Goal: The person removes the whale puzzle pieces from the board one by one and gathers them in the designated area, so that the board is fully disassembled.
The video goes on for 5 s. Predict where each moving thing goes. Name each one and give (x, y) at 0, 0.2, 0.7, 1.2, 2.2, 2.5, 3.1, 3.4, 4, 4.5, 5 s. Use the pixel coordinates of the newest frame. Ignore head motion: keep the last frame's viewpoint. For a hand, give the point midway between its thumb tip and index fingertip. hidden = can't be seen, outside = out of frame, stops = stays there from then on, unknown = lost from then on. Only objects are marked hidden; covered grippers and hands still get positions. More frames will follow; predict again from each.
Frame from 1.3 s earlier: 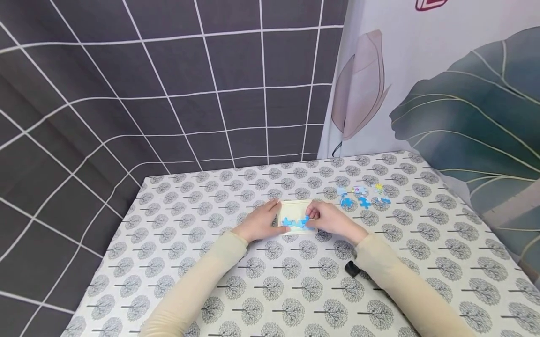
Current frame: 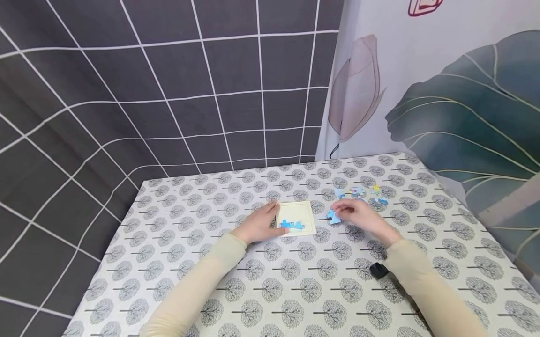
light blue corner puzzle piece: (334, 217) (345, 215) (370, 212) (387, 212) (387, 213) (387, 213) (387, 214) (388, 214) (388, 215) hidden hidden
right hand: (338, 212) (348, 210) (374, 206) (392, 206) (394, 210) (394, 211) (394, 211) (394, 212) (394, 209) (378, 202) (348, 200)

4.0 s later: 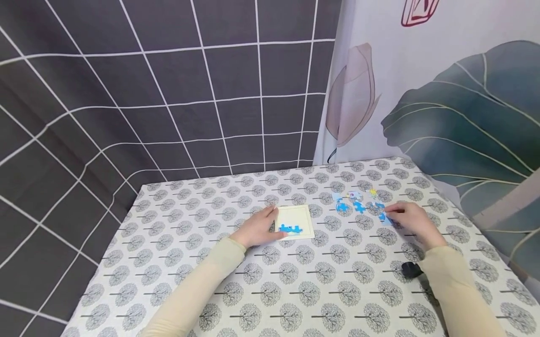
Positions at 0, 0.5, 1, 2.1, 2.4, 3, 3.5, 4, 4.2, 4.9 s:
right hand: (391, 212) (375, 205) (346, 204) (308, 222) (306, 225) (302, 230) stops

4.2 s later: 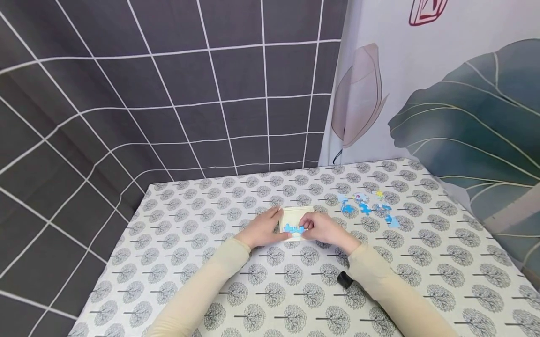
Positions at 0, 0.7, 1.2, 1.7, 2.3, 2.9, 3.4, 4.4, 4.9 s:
blue and white edge puzzle piece: (299, 231) (300, 231) (300, 230) (315, 224) (351, 216) (369, 220) stops
right hand: (305, 234) (305, 234) (307, 231) (323, 224) (358, 215) (376, 217) (379, 219) stops

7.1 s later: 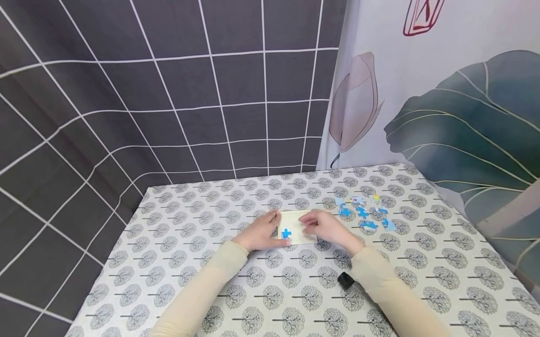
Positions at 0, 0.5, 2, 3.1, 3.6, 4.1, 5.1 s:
corner puzzle piece with bright blue tabs: (286, 234) (286, 234) (287, 234) (286, 233) (285, 232) (285, 233) (323, 221)
right hand: (305, 227) (296, 235) (294, 239) (294, 237) (292, 235) (293, 234) (329, 220)

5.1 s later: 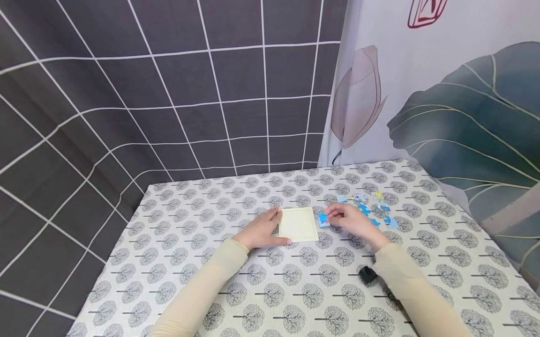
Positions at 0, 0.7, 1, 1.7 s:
corner puzzle piece with bright blue tabs: (324, 219) (347, 217) (350, 219) hidden
right hand: (330, 218) (353, 216) (356, 218) unknown

